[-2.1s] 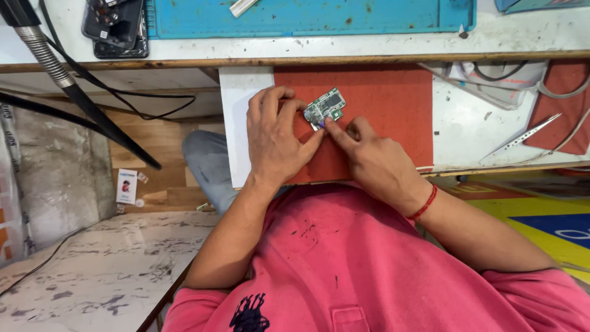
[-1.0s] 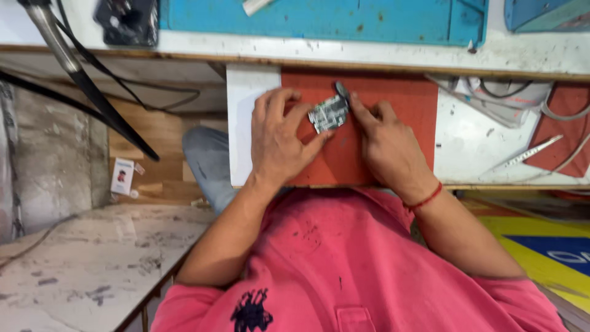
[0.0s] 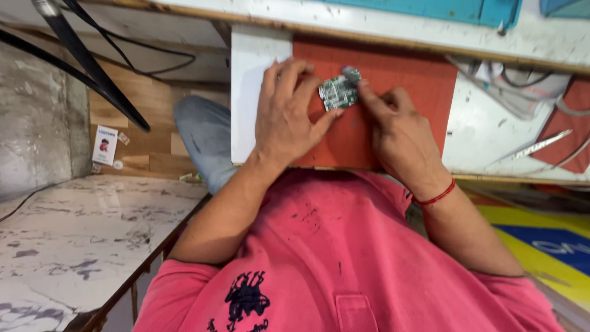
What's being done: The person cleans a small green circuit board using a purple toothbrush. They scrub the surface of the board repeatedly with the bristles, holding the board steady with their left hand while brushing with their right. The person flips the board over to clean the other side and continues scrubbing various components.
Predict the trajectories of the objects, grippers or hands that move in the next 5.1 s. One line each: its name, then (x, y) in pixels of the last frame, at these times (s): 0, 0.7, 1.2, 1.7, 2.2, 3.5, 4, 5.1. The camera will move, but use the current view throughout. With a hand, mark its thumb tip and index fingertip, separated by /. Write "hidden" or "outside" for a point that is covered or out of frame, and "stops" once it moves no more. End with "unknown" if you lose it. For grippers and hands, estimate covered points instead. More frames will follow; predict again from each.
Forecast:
small green circuit board: (339, 91) (335, 91) (332, 94) (324, 93) (327, 85) (327, 76) (333, 79) (335, 80)
purple toothbrush: (355, 78) (355, 76) (324, 108) (316, 93) (319, 85) (315, 94) (332, 83) (357, 64)
left hand: (336, 118)/(317, 88) (330, 115)/(315, 85) (324, 119)/(311, 87) (317, 114)/(301, 73) (317, 112)/(305, 75) (320, 105)/(305, 52) (325, 103)/(313, 61) (326, 106)/(316, 64)
right hand: (376, 127)/(354, 94) (389, 121)/(355, 96) (373, 104)/(333, 97) (363, 108)/(326, 86) (361, 108)/(323, 89) (364, 113)/(328, 83) (375, 119)/(347, 84) (382, 109)/(363, 77)

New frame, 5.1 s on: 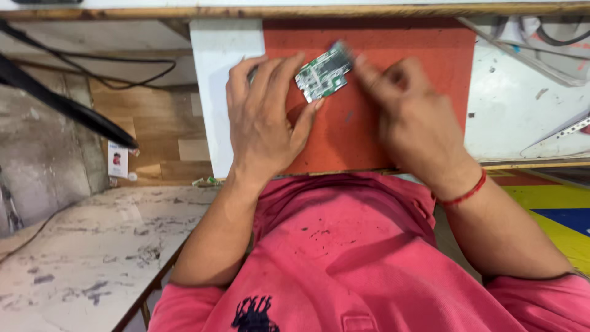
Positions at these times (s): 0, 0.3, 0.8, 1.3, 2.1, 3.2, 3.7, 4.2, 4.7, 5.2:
small green circuit board: (324, 75) (322, 79) (324, 88) (322, 83) (345, 95) (372, 80) (342, 98) (344, 94) (342, 104) (342, 96)
purple toothbrush: (348, 53) (337, 57) (343, 73) (374, 158) (365, 175) (442, 140) (382, 71) (363, 82) (335, 105) (334, 96)
left hand: (315, 106)/(297, 59) (316, 109)/(294, 61) (317, 115)/(299, 62) (315, 111)/(300, 66) (337, 126)/(333, 86) (484, 234)/(467, 153) (344, 129)/(317, 80) (337, 125)/(317, 89) (333, 128)/(314, 85) (330, 124)/(311, 87)
right hand: (382, 104)/(356, 68) (365, 102)/(345, 65) (382, 103)/(348, 78) (380, 177)/(392, 151) (385, 182)/(394, 173) (439, 139)/(440, 116) (406, 111)/(394, 69) (399, 128)/(365, 86) (380, 138)/(346, 100) (377, 130)/(346, 88)

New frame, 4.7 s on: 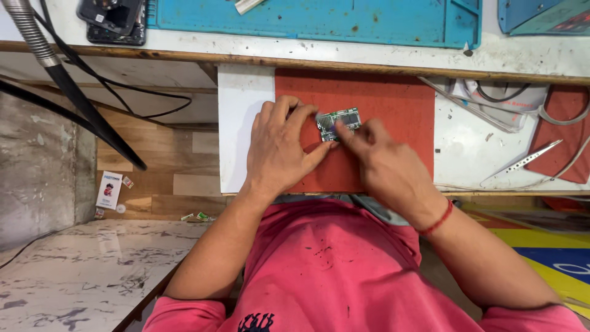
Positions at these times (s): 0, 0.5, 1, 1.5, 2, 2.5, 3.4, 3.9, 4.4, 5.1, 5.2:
small green circuit board: (338, 124) (339, 117) (336, 122) (340, 114) (340, 122) (331, 104) (324, 108) (319, 102) (321, 99) (317, 96) (321, 102)
purple toothbrush: (332, 124) (331, 117) (328, 131) (333, 114) (342, 108) (324, 116) (343, 94) (332, 104) (319, 109) (333, 94) (332, 91)
left hand: (330, 143)/(315, 107) (327, 140)/(313, 109) (324, 141)/(315, 110) (329, 137)/(318, 109) (330, 136)/(316, 108) (321, 129)/(302, 94) (318, 127)/(300, 101) (318, 126)/(304, 94) (317, 125)/(304, 91) (319, 121)/(297, 99) (319, 121)/(299, 98)
right hand: (369, 154)/(341, 121) (367, 147)/(341, 111) (365, 154)/(340, 118) (363, 150)/(342, 112) (368, 150)/(345, 110) (365, 138)/(333, 109) (378, 132)/(347, 102) (366, 134)/(339, 104) (358, 138)/(334, 106) (364, 134)/(340, 99) (360, 126)/(337, 93)

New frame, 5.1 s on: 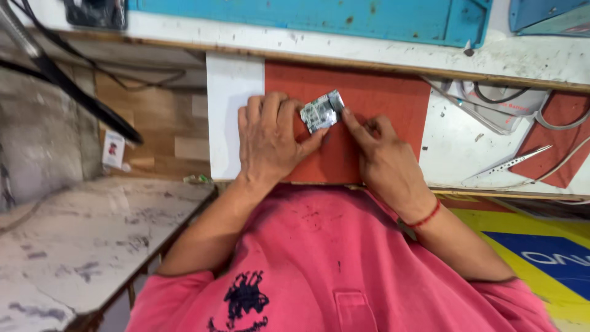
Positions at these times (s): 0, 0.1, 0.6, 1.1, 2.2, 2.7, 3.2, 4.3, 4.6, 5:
purple toothbrush: (338, 106) (337, 103) (331, 113) (336, 116) (335, 116) (337, 116) (349, 91) (335, 102) (323, 113) (341, 100)
right hand: (369, 148)/(346, 112) (365, 139)/(342, 105) (362, 141)/(341, 107) (365, 141)/(343, 105) (365, 149)/(343, 113) (366, 143)/(343, 107) (377, 137)/(355, 103) (363, 145)/(340, 114) (363, 142)/(339, 105) (367, 143)/(342, 108)

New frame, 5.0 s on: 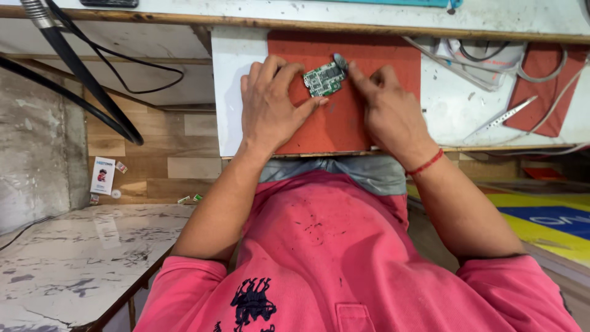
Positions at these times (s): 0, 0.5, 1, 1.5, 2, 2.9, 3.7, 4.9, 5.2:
small green circuit board: (324, 79) (327, 79) (318, 85) (316, 92) (316, 85) (322, 70) (324, 75) (313, 83) (312, 75)
purple toothbrush: (344, 66) (333, 69) (316, 86) (312, 81) (315, 97) (327, 76) (314, 97) (309, 93) (319, 62)
left hand: (325, 103)/(302, 70) (326, 103)/(308, 77) (316, 110)/(296, 76) (314, 115)/(294, 78) (312, 108)/(293, 69) (319, 98)/(304, 67) (314, 102)/(304, 74) (306, 108)/(290, 76) (309, 100)/(288, 68)
right hand: (371, 106)/(346, 74) (365, 103)/(333, 78) (356, 96)/(318, 83) (354, 92)/(323, 76) (346, 105)/(313, 81) (347, 112)/(325, 82) (360, 108)/(328, 86) (350, 105)/(323, 84) (348, 101)/(324, 75)

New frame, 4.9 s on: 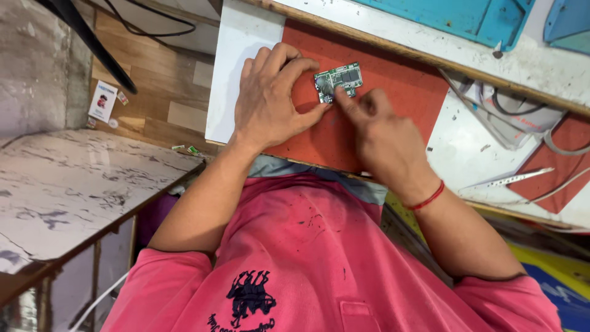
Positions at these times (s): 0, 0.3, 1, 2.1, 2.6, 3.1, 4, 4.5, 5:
small green circuit board: (338, 82) (339, 73) (342, 69) (345, 70) (344, 70) (339, 91) (334, 90) (340, 85) (338, 80)
purple toothbrush: (331, 91) (351, 59) (326, 65) (339, 87) (356, 73) (336, 93) (345, 80) (364, 72) (360, 67)
left hand: (324, 108)/(314, 69) (329, 100)/(314, 59) (324, 103)/(314, 49) (331, 101)/(319, 68) (334, 98)/(324, 63) (319, 109)/(317, 77) (320, 108)/(316, 74) (324, 107)/(318, 72) (322, 102)/(317, 67)
right hand: (373, 116)/(349, 85) (372, 111)/(353, 76) (352, 110)/(332, 72) (374, 123)/(356, 89) (383, 109)/(366, 71) (402, 110)/(355, 91) (395, 102)/(361, 70) (389, 115)/(367, 81) (384, 116)/(368, 76)

